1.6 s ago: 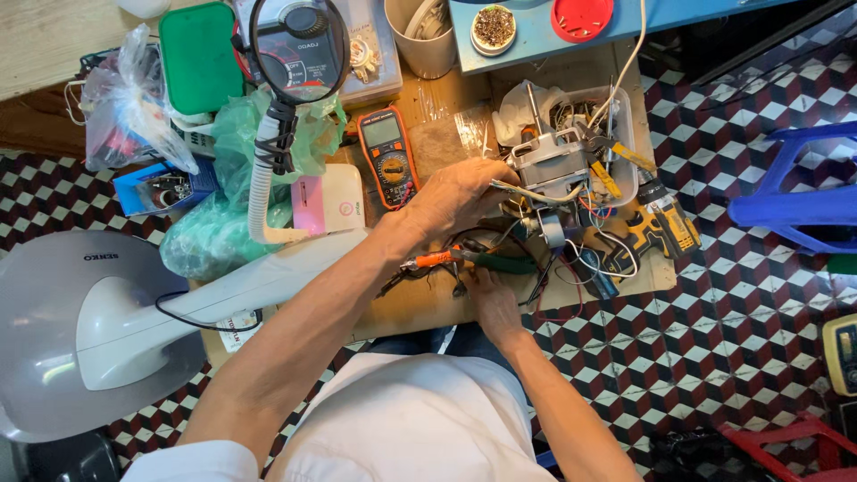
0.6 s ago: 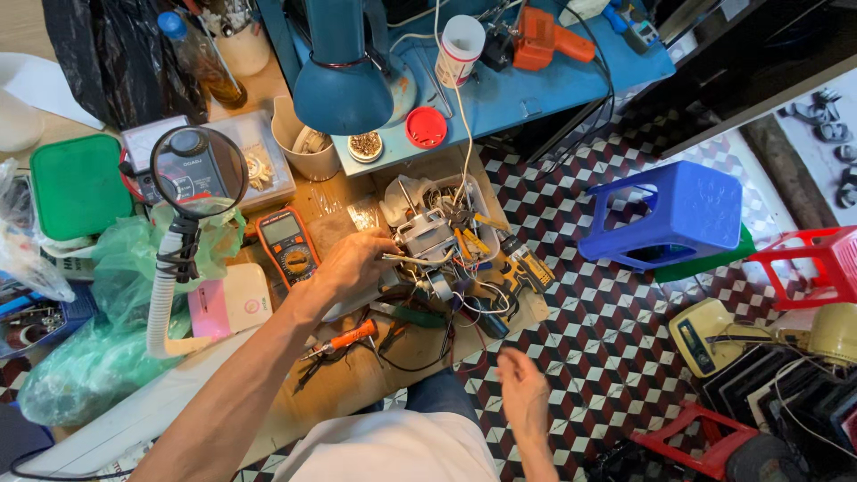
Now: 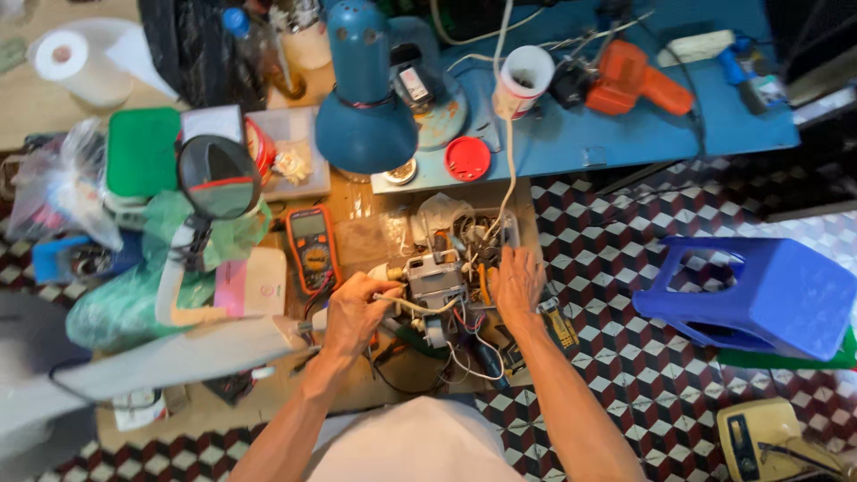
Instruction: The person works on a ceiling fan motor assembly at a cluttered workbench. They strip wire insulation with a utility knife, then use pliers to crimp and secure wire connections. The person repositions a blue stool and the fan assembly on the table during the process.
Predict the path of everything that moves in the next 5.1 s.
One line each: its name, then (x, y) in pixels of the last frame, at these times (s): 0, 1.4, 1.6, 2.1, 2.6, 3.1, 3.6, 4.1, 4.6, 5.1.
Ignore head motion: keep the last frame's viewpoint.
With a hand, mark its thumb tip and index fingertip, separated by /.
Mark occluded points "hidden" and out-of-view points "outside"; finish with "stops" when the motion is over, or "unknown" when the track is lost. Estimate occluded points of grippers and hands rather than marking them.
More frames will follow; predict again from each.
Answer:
yellow-handled wire stripper pliers: (485, 268) (456, 340) (456, 333) (451, 342) (451, 335) (449, 335) (451, 344) (454, 314) stops
cream-sleeved motor wire bundle: (412, 307) (467, 288) (463, 293) (458, 301) (455, 298) (454, 298) (461, 295) (455, 292) stops
left hand: (399, 292)/(397, 283) (432, 282)/(435, 274) (431, 289)/(432, 282) (427, 285)/(430, 280) (422, 293)/(424, 296) (427, 290)/(429, 297) (434, 290)/(436, 294) (432, 292)/(425, 299) (425, 297)/(428, 300) (421, 303)/(424, 298)
right hand: (495, 271)/(505, 252) (433, 352)/(434, 350) (440, 343)/(437, 343) (433, 346)/(434, 359) (432, 344)/(431, 361) (429, 341)/(429, 355) (424, 347)/(428, 351) (428, 305)/(432, 306) (432, 306)/(442, 312) (432, 304)/(439, 313)

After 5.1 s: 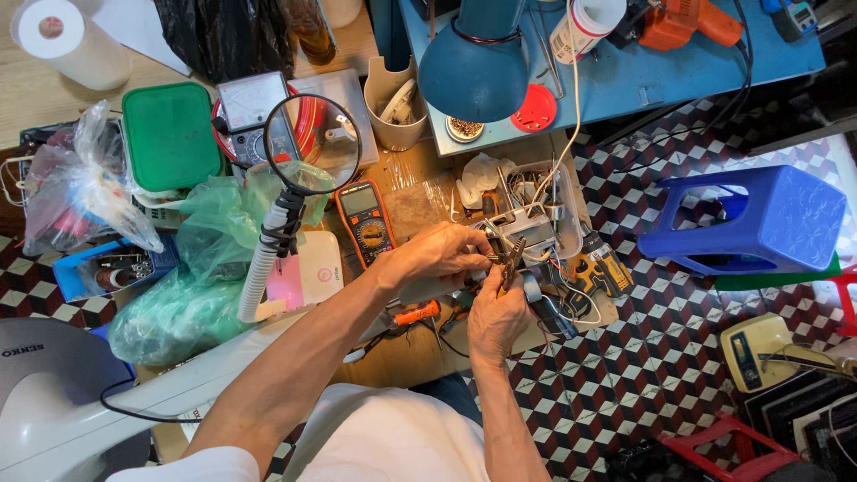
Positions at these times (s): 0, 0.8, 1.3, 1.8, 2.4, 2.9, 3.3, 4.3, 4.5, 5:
yellow-handled wire stripper pliers: (509, 270) (490, 265) (487, 291) (482, 287) (481, 287) (481, 288) (486, 288) (488, 291) stops
left hand: (486, 265)/(484, 261) (475, 257)/(473, 257) (476, 252)/(476, 257) (474, 252)/(475, 256) (475, 252)/(477, 257) (474, 251)/(476, 258) (477, 255)/(477, 258) stops
right hand: (495, 266)/(500, 274) (481, 268)/(490, 268) (472, 298)/(495, 292) (468, 292)/(488, 288) (465, 293)/(490, 286) (462, 294)/(490, 287) (468, 288)/(469, 300) (483, 295)/(471, 308) (483, 300)/(472, 300) (475, 297)/(488, 295)

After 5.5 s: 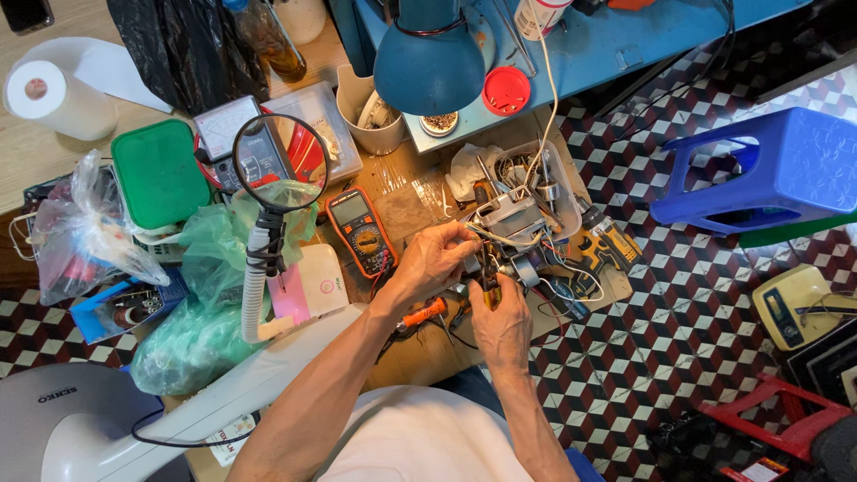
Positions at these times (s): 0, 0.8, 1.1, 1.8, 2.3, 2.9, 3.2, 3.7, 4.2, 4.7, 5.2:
right hand: (473, 285)/(492, 279) (470, 284)/(495, 280) (469, 287)/(494, 281) (466, 285)/(492, 280) (469, 286)/(494, 279) (471, 280)/(478, 290) (472, 283)/(481, 287) (470, 294)/(493, 280) (472, 290)/(493, 278) (473, 286)/(492, 283) (471, 282)/(481, 285)

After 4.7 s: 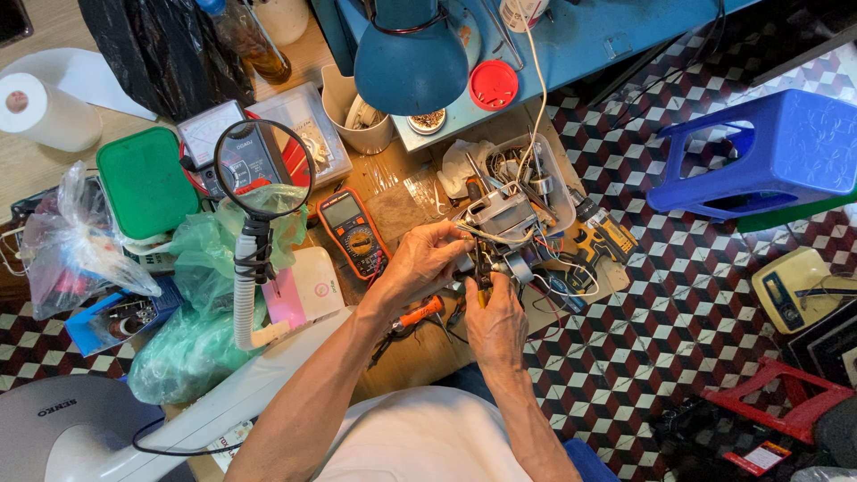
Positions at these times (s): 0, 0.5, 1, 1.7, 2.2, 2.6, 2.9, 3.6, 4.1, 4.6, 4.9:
right hand: (468, 283)/(488, 279) (467, 279)/(477, 282) (468, 282)/(471, 293) (480, 285)/(502, 271) (478, 276)/(500, 268) (475, 278)/(500, 267) (474, 278)/(486, 280) (473, 284)/(484, 287) (467, 281)/(491, 280) stops

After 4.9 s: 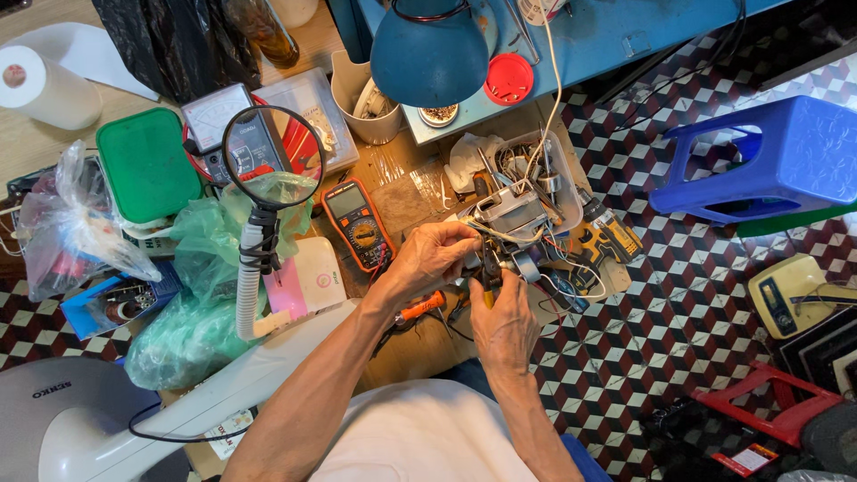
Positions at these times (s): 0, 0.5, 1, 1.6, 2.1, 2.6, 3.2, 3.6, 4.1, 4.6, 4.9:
right hand: (471, 284)/(500, 274) (470, 287)/(501, 276) (472, 284)/(500, 277) (475, 281)/(498, 280) (475, 278)/(493, 285) (480, 274)/(475, 291) (477, 277)/(506, 269) (476, 270)/(503, 265) (479, 273)/(481, 286) (472, 281)/(501, 273) (473, 281)/(501, 273)

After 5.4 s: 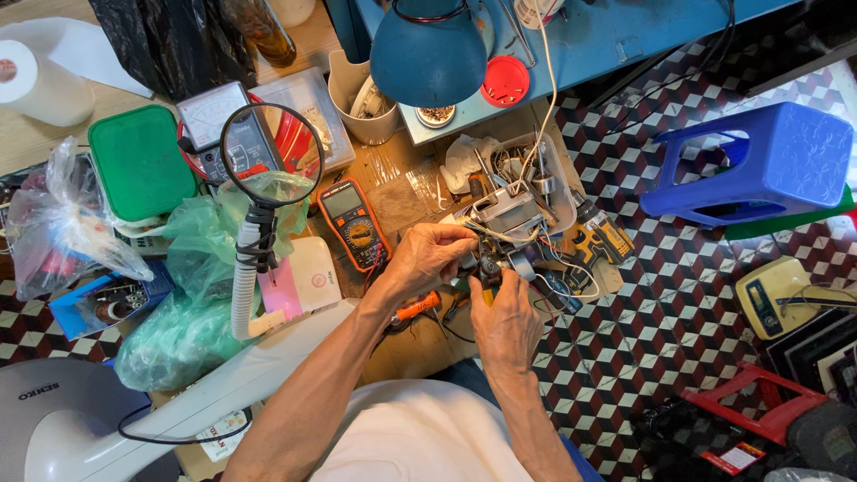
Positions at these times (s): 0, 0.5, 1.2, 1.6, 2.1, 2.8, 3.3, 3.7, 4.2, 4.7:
yellow-handled wire stripper pliers: (487, 276) (488, 275) (486, 275) (506, 281) (497, 269) (495, 270) (494, 270) (499, 268) (496, 242) (494, 242)
right hand: (471, 283)/(501, 274) (473, 281)/(498, 275) (470, 271)/(464, 290) (492, 281)/(489, 296) (480, 276)/(507, 270) (476, 268)/(500, 268) (476, 268)/(495, 268) (483, 269)/(487, 274) (481, 243)/(488, 234) (482, 242)/(489, 245)

